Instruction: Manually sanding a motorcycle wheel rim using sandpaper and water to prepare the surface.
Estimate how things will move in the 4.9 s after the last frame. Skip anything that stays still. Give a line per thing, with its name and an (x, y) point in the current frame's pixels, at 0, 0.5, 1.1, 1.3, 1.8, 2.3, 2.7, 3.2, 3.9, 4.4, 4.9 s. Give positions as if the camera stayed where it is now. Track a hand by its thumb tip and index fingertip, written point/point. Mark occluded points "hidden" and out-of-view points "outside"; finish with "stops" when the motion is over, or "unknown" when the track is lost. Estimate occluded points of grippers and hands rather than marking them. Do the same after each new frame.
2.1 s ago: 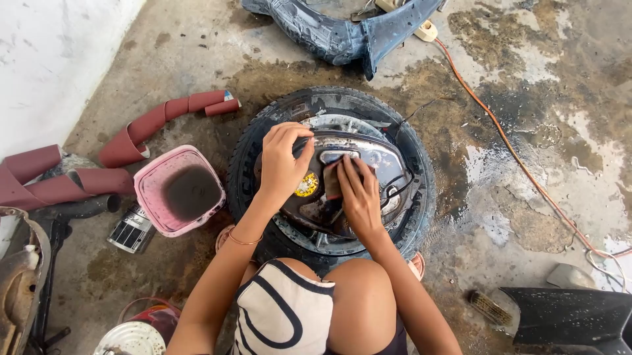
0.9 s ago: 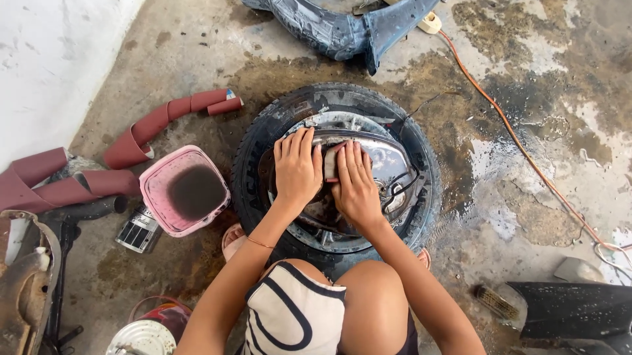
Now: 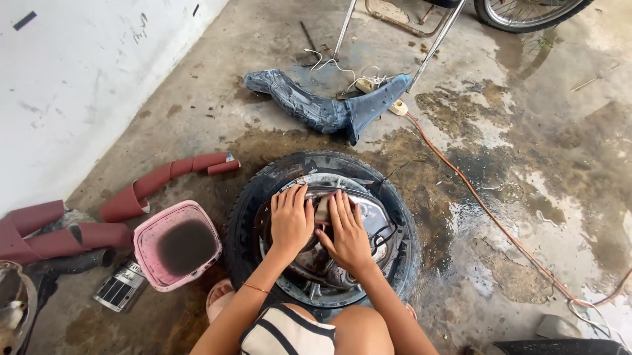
small folded piece of sandpaper: (326, 209) (326, 228) (328, 247) (331, 210) (329, 246) (331, 227) (336, 203) (330, 248) (330, 249) (333, 197) (331, 219)
right hand: (316, 230)/(330, 195) (314, 250)/(330, 213) (325, 266)/(330, 234) (329, 222)/(336, 196) (329, 259)/(331, 233) (334, 237)/(334, 215) (339, 213)/(342, 189) (335, 259)/(332, 236) (335, 256)/(331, 238) (334, 207)/(337, 184) (324, 235)/(336, 206)

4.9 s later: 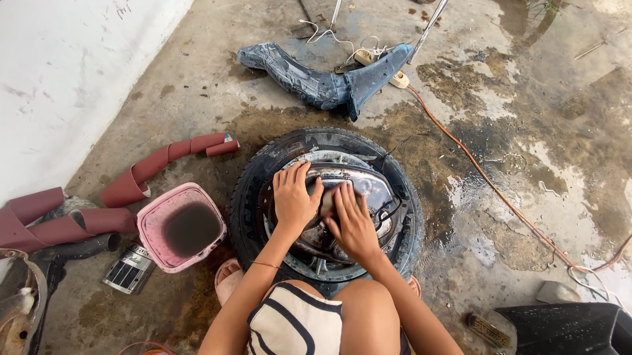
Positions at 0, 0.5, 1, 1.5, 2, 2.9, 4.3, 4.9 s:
small folded piece of sandpaper: (331, 201) (332, 226) (333, 174) (333, 202) (332, 220) (332, 229) (329, 185) (326, 195)
right hand: (325, 218)/(336, 188) (328, 245)/(332, 213) (332, 192)/(337, 161) (332, 220)/(338, 188) (333, 242)/(335, 208) (326, 260)/(333, 219) (313, 217)/(332, 173) (314, 225)/(329, 181)

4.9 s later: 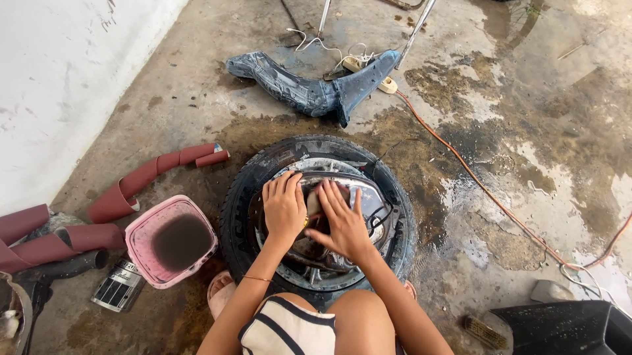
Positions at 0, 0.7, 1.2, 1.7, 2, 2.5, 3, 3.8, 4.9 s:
small folded piece of sandpaper: (316, 202) (323, 222) (323, 199) (326, 204) (327, 206) (324, 203) (325, 229) stops
right hand: (304, 233)/(319, 188) (310, 255)/(326, 210) (305, 230)/(330, 186) (309, 235)/(333, 191) (308, 236)/(333, 193) (303, 237)/(327, 189) (308, 266)/(325, 213) (307, 265)/(320, 214) (306, 261)/(320, 214)

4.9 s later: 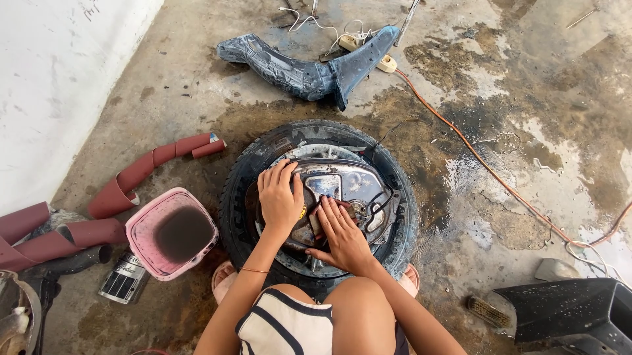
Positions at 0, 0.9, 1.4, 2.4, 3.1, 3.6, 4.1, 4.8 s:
small folded piece of sandpaper: (319, 222) (319, 220) (320, 210) (321, 188) (320, 215) (323, 191) (318, 209) (333, 195)

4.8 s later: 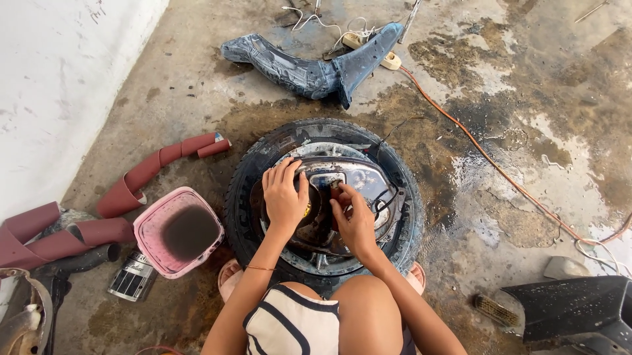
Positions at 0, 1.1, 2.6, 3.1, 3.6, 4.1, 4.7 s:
small folded piece of sandpaper: (337, 193) (322, 178) (330, 168) (319, 197) (323, 202) (316, 181) (323, 202)
right hand: (332, 201)/(341, 182) (299, 214)/(321, 165) (302, 206)/(328, 152) (310, 227)/(314, 184) (314, 231)/(319, 188) (303, 212)/(310, 166) (305, 228)/(320, 186)

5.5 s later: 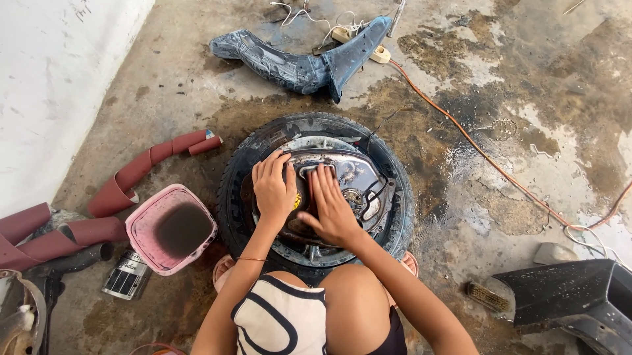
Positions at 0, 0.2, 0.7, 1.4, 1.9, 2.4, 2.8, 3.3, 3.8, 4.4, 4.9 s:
small folded piece of sandpaper: (315, 186) (325, 155) (314, 221) (318, 198) (316, 197) (318, 180) (318, 226) (323, 170) (320, 228) (322, 183) (321, 203)
right hand: (296, 214)/(314, 171) (303, 174)/(325, 138) (305, 257)/(309, 210) (300, 230)/(316, 184) (299, 229)/(313, 184) (292, 219)/(317, 164) (308, 261)/(314, 215) (299, 199)/(322, 154) (310, 262)/(317, 218) (293, 221)/(319, 168) (301, 238)/(320, 189)

